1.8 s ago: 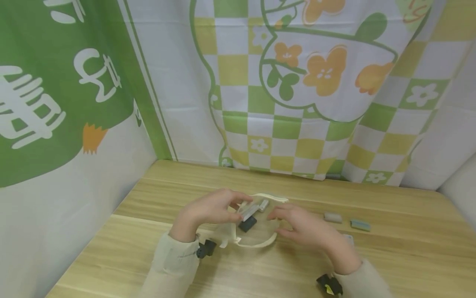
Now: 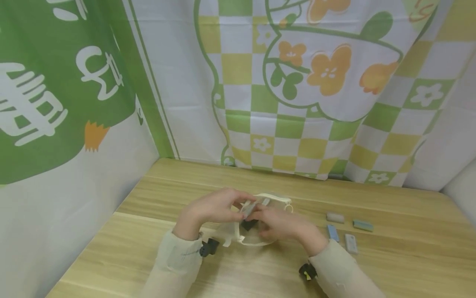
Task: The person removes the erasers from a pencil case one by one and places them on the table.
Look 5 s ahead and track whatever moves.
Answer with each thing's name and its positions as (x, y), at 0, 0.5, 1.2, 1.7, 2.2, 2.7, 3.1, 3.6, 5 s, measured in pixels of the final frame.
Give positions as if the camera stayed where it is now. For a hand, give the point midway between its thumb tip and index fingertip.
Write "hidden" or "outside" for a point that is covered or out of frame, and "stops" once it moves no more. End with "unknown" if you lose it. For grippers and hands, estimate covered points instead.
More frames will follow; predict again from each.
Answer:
black eraser: (249, 224) (250, 224) (255, 226) (257, 231) (258, 229) (257, 230) (257, 230) (257, 234) (265, 230)
right hand: (247, 226) (245, 223) (248, 228) (249, 233) (250, 233) (249, 232) (249, 232) (249, 234) (255, 232)

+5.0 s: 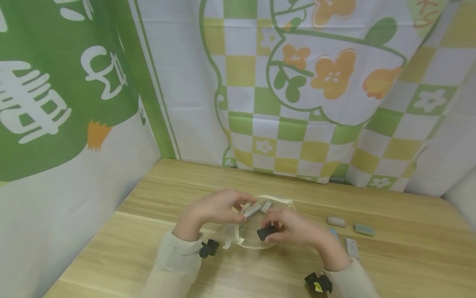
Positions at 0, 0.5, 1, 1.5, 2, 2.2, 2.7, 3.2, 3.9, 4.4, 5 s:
black eraser: (266, 233) (271, 228) (277, 227) (284, 227) (292, 226) (295, 227) (301, 225) (310, 225) (323, 225) (329, 225) (340, 225)
right hand: (256, 234) (260, 231) (267, 231) (273, 230) (280, 230) (281, 229) (289, 227) (298, 227) (309, 227) (315, 227) (325, 226)

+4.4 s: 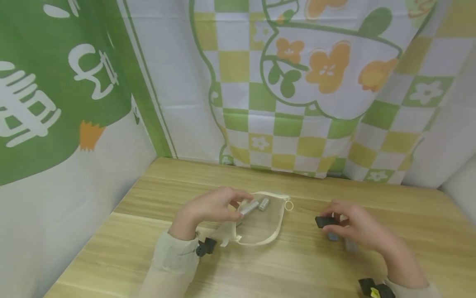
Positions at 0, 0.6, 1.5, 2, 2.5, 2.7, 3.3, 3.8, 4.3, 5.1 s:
black eraser: (326, 221) (338, 221) (359, 218) (366, 218) (372, 226) (374, 229) (374, 237) (372, 242) stops
right hand: (313, 223) (322, 222) (344, 218) (353, 219) (358, 226) (360, 229) (361, 237) (358, 240) stops

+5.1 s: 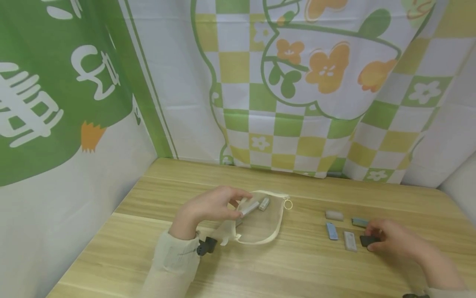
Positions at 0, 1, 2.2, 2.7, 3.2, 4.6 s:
right hand: (357, 241) (339, 219) (291, 216) (281, 217) (268, 218) (240, 223)

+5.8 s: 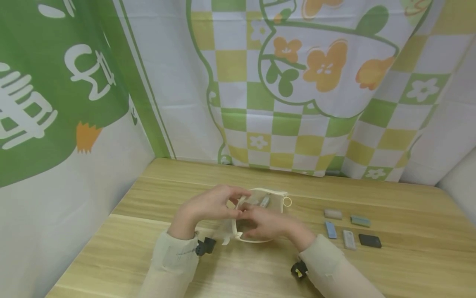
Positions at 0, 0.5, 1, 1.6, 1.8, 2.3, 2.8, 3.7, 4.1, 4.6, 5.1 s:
gray-blue eraser: hidden hidden hidden (242, 226) (243, 226) (243, 228) (243, 229) (244, 230) (245, 229) (248, 229) (251, 227)
right hand: (232, 226) (236, 229) (237, 228) (238, 229) (239, 229) (238, 230) (236, 231) (238, 230) (240, 230) (244, 229) (247, 228)

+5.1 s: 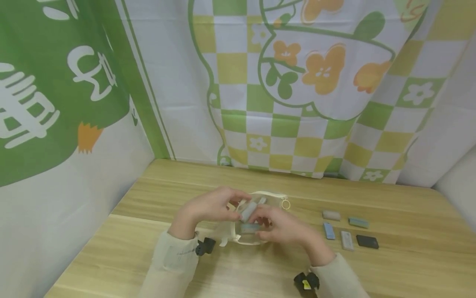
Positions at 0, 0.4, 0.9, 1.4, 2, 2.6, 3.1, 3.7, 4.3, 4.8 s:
gray-blue eraser: (251, 228) (254, 224) (258, 220) (262, 217) (267, 214) (272, 210) (276, 207) (283, 204) (291, 207) (297, 213)
right hand: (246, 228) (250, 225) (253, 219) (258, 217) (261, 214) (267, 211) (272, 208) (279, 205) (287, 208) (290, 214)

